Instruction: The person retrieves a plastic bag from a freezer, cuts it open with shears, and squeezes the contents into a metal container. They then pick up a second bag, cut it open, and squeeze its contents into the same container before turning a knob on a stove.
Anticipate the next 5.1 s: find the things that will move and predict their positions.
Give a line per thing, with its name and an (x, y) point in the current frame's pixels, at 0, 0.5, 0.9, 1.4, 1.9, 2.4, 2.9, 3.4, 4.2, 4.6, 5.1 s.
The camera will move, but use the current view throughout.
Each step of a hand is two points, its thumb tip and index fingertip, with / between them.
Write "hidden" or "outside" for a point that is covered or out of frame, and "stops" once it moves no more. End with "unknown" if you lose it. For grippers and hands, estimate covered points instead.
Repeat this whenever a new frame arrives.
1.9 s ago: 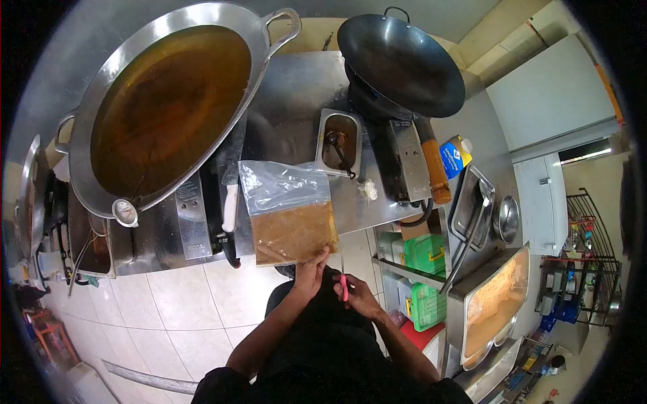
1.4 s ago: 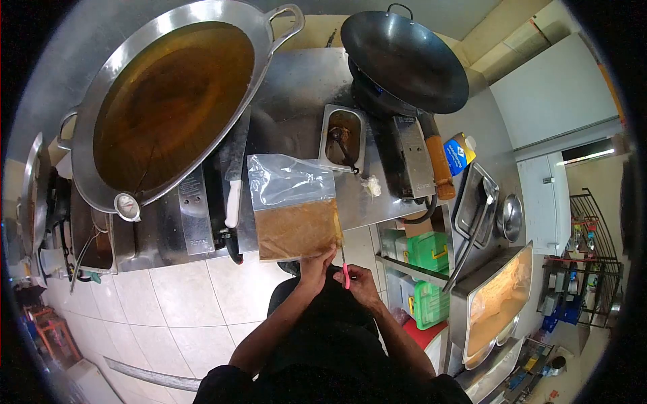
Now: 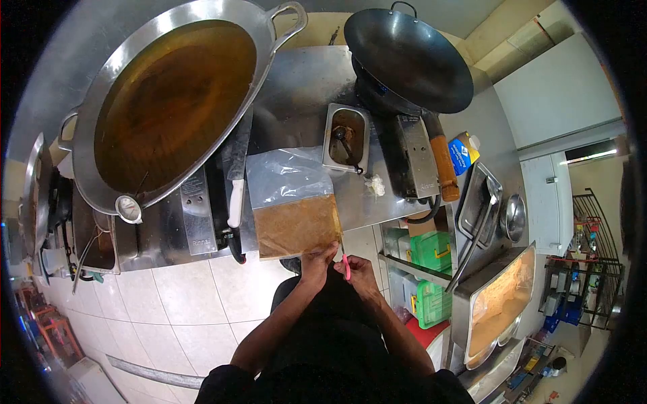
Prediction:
clear plastic bag of brown paste: (296, 225) (300, 224) (299, 222) (298, 220) (300, 221) (305, 219) (303, 216) (301, 217) (311, 215) (317, 217) (323, 232)
pink-handled shears: (345, 259) (345, 251) (343, 244) (341, 237) (342, 225) (343, 215) (343, 205) (377, 196) (365, 182) stops
left hand: (334, 246)/(328, 240) (335, 247)/(332, 242) (332, 245)/(331, 239) (331, 245)/(331, 240) (335, 244)/(336, 240) (340, 245)/(341, 242) (339, 242)/(341, 241) (333, 240)/(336, 240) (322, 247)/(317, 200) (316, 236)/(313, 198) (324, 233)/(312, 219)
right hand: (335, 264)/(339, 268) (333, 253)/(336, 258) (334, 246)/(336, 250) (332, 240)/(333, 244) (331, 228)/(334, 234) (333, 215)/(334, 223) (333, 206)/(340, 216) (363, 211)/(380, 196) (361, 222)/(363, 219) (321, 239)/(325, 234) (332, 234)/(342, 231)

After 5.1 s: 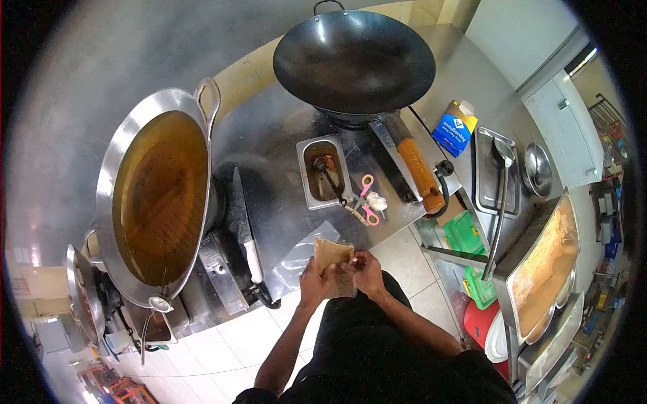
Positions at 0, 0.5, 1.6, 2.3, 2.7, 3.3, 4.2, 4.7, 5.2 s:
clear plastic bag of brown paste: (335, 266) (332, 265) (322, 235) (312, 202) (305, 213) (313, 222) (313, 221) stops
left hand: (334, 267)/(320, 256) (322, 261)/(321, 253) (307, 232)/(313, 231) (313, 211)/(310, 216) (282, 200)/(291, 202) (308, 209)/(310, 206) (306, 196)/(304, 198) (309, 196)/(307, 196) (315, 196)/(315, 196)
right hand: (343, 265)/(353, 258) (339, 261)/(339, 255) (310, 223)/(313, 216) (311, 180)/(309, 182) (331, 195)/(316, 190) (318, 199)/(311, 206) (318, 197)/(312, 201) (315, 201)/(311, 204) (319, 194)/(312, 198)

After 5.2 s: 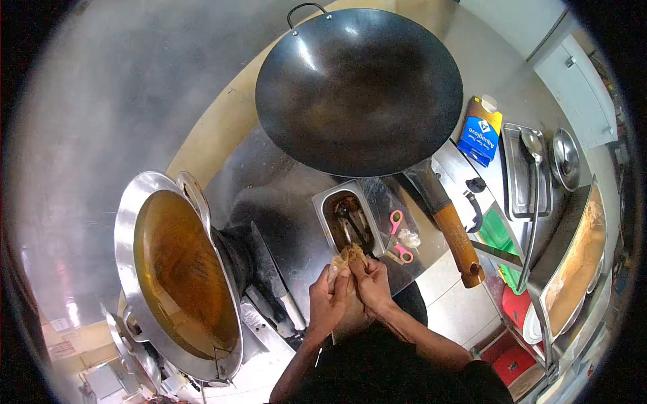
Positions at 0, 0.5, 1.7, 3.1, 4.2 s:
clear plastic bag of brown paste: (350, 291) (350, 292) (346, 292) (341, 296) (329, 296)
left hand: (345, 273)/(345, 267) (332, 263)/(333, 258) (338, 272)/(334, 273) (331, 266)/(326, 259) (325, 286)/(321, 272)
right hand: (349, 263)/(342, 267) (361, 261)/(348, 260) (345, 262)/(339, 265) (351, 263)/(340, 265) (335, 299)/(335, 292)

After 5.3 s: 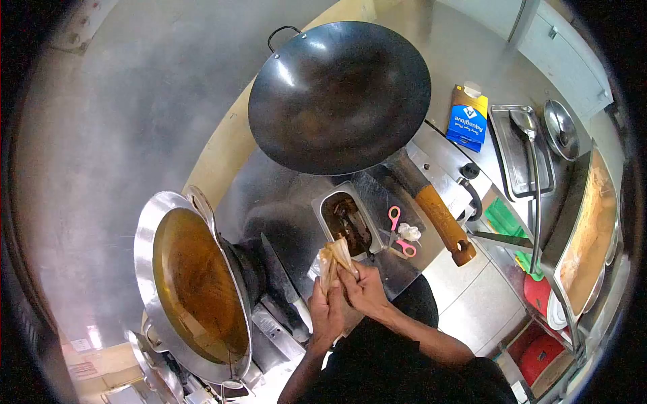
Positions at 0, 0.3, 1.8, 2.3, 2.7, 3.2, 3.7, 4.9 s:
clear plastic bag of brown paste: (338, 276) (341, 293) (343, 284) (343, 279) (337, 278) (341, 263) (339, 259) (330, 277)
left hand: (334, 282)/(332, 274) (324, 284)/(326, 271) (329, 270)/(326, 265) (333, 278)/(325, 269) (327, 260)/(324, 263) (337, 265)/(334, 266) (335, 262)/(331, 269) (310, 265)/(312, 264)
right hand: (338, 271)/(336, 268) (347, 283)/(337, 270) (343, 280)/(336, 270) (338, 270)/(337, 266) (339, 262)/(336, 266) (339, 258)/(333, 264) (342, 250)/(333, 254) (386, 274)/(387, 267)

